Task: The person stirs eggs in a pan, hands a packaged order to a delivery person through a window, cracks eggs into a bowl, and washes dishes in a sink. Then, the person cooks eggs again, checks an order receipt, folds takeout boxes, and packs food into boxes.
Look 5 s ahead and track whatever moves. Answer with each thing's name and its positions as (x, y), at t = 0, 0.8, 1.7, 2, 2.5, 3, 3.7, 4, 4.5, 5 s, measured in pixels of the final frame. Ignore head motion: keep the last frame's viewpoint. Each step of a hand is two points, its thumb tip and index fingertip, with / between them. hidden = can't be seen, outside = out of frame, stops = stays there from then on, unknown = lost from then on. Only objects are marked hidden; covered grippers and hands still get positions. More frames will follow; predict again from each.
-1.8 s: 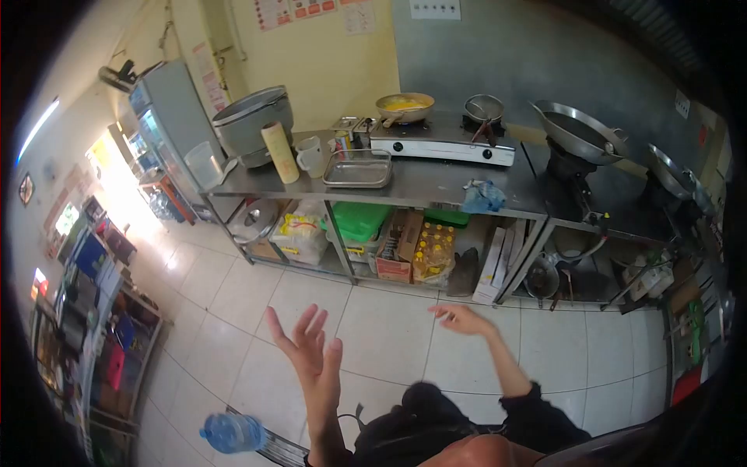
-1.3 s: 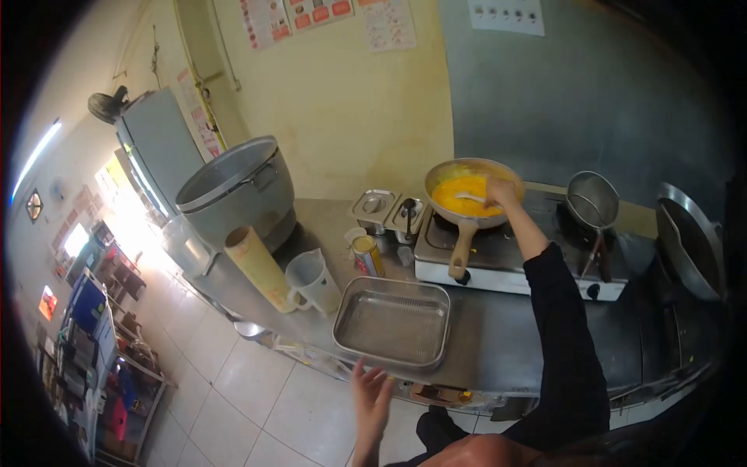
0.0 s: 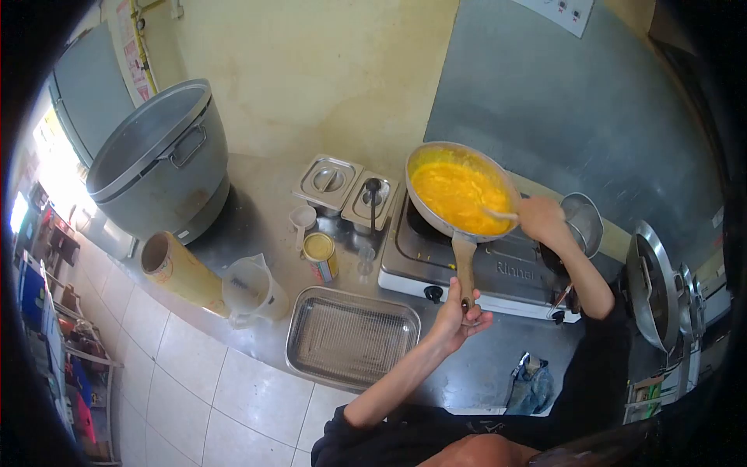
frying pan with wooden handle: (462, 196) (463, 195) (473, 188) (481, 185) (456, 188) (237, 237) hidden hidden hidden hidden
white spatula: (500, 215) (484, 185) (496, 155) (485, 149) (474, 201) hidden hidden hidden hidden hidden
left hand: (452, 279)/(480, 297) (452, 289)/(476, 303) (463, 289)/(477, 299) (461, 291)/(474, 301) (451, 290)/(467, 303) (174, 383)/(191, 377) unknown
right hand: (520, 213)/(527, 213) (499, 198)/(500, 199) (511, 171)/(503, 166) (482, 162)/(470, 160) (519, 226)/(513, 219) (252, 317)/(243, 286) (68, 286)/(69, 286) (67, 291)/(66, 294) (74, 234)/(77, 231) (48, 237)/(48, 237)

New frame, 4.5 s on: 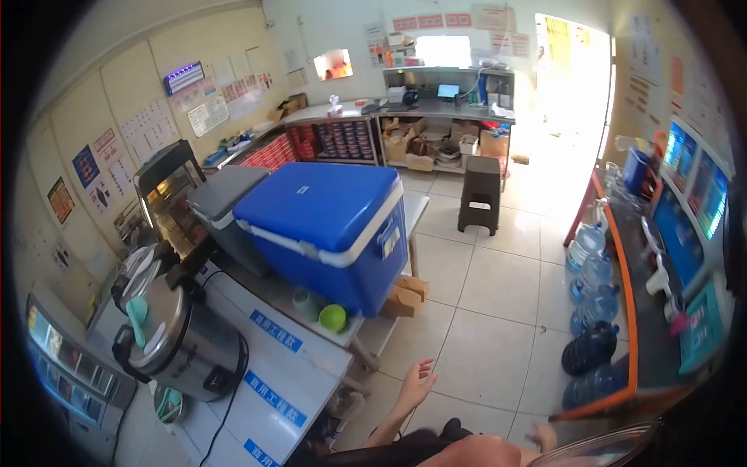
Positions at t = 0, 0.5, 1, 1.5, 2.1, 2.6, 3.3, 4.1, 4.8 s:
takeout box in clear plastic bag: (335, 109) (335, 109) (335, 109) (335, 109) (335, 109) (335, 109) (321, 106) (323, 102) (346, 73)
left hand: (438, 375)/(432, 359) (462, 192)/(457, 188) (417, 145)/(412, 148) (368, 114)/(363, 115) (323, 127)/(320, 131) (312, 110)/(308, 111) (317, 104)/(321, 105) (316, 104)/(321, 106) (302, 108)/(301, 112)
right hand: (523, 439)/(534, 426) (488, 220)/(486, 213) (440, 139)/(437, 138) (408, 137)/(407, 137) (337, 109)/(335, 108) (336, 107)/(338, 103) (319, 99)/(318, 98) (322, 90)/(322, 89) (346, 67)/(347, 67)

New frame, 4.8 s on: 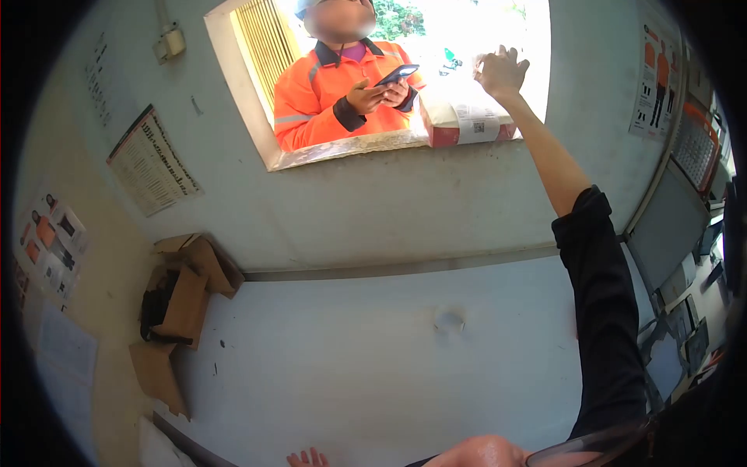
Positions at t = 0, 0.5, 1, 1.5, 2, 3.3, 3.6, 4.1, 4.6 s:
left hand: (285, 452)/(284, 452) outside (420, 451)/(398, 443) unknown
right hand: (483, 72)/(483, 71) (521, 125)/(521, 103) outside unknown

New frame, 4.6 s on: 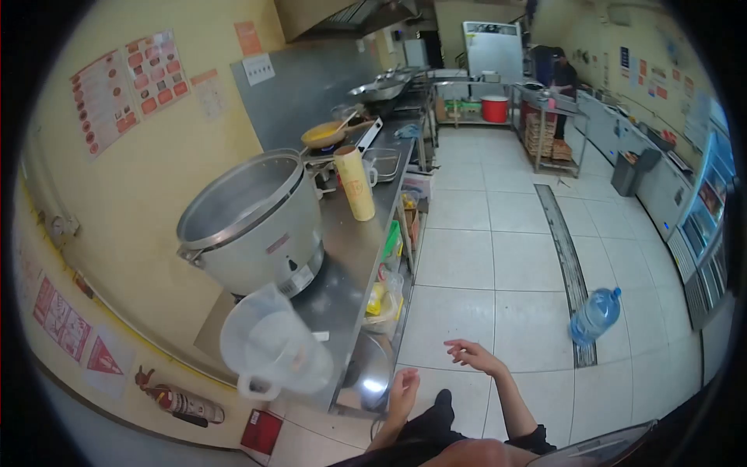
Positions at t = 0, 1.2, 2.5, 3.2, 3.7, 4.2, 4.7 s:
white spatula: (344, 123) (336, 140) (330, 142) (314, 141) (343, 133) (313, 142) (309, 145)
left hand: (420, 378)/(416, 372) (377, 131)/(374, 131) (358, 127)/(363, 123) stops
right hand: (458, 360)/(453, 348) (351, 117)/(346, 115) (341, 117)/(341, 119) (327, 118)/(327, 119) (344, 105)/(344, 106) (327, 117)/(327, 118) (325, 119)/(322, 120)

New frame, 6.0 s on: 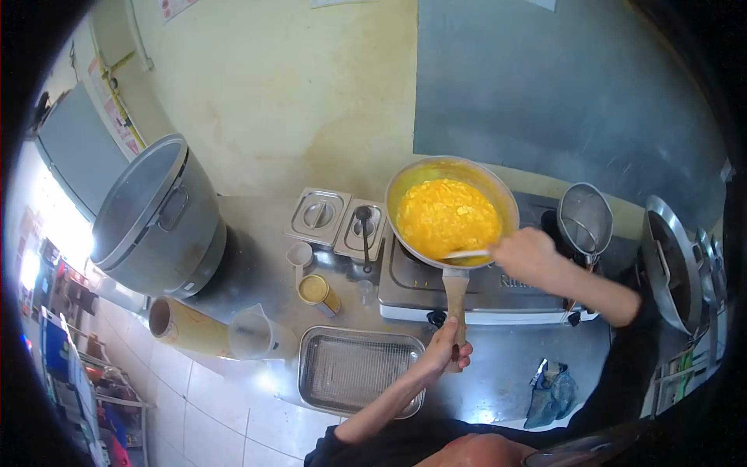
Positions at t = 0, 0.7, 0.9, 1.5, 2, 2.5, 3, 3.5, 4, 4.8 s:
white spatula: (472, 253) (490, 230) (480, 258) (462, 202) (470, 235) (476, 213) (501, 226) (521, 202) (450, 203) (444, 191)
right hand: (512, 258)/(514, 257) (515, 227)/(521, 224) (513, 258)/(516, 255) (484, 211)/(485, 205) (498, 247)/(501, 246) (500, 221)/(504, 221) (521, 230)/(521, 229) (536, 200)/(538, 195) (476, 190)/(464, 189) (465, 196)/(472, 199)

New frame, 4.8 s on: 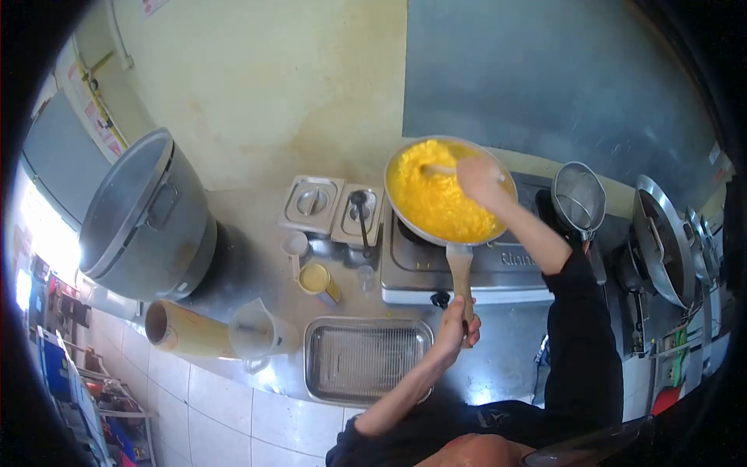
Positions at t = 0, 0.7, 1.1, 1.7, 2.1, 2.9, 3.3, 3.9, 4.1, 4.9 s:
frying pan with wooden handle: (451, 196) (446, 193) (447, 198) (442, 200) (440, 200) (516, 235) hidden hidden hidden hidden
white spatula: (446, 170) (460, 190) (468, 185) (435, 207) (495, 195) (627, 272) hidden hidden hidden hidden
left hand: (460, 294)/(477, 302) (465, 298)/(481, 306) (463, 297)/(481, 304) (461, 297)/(481, 304) (460, 297)/(480, 303) (454, 345)/(470, 341) unknown
right hand: (465, 175)/(471, 178) (487, 199)/(489, 200) (492, 194)/(496, 190) (470, 208)/(471, 209) (511, 192)/(519, 194) (527, 436)/(530, 420) outside unknown

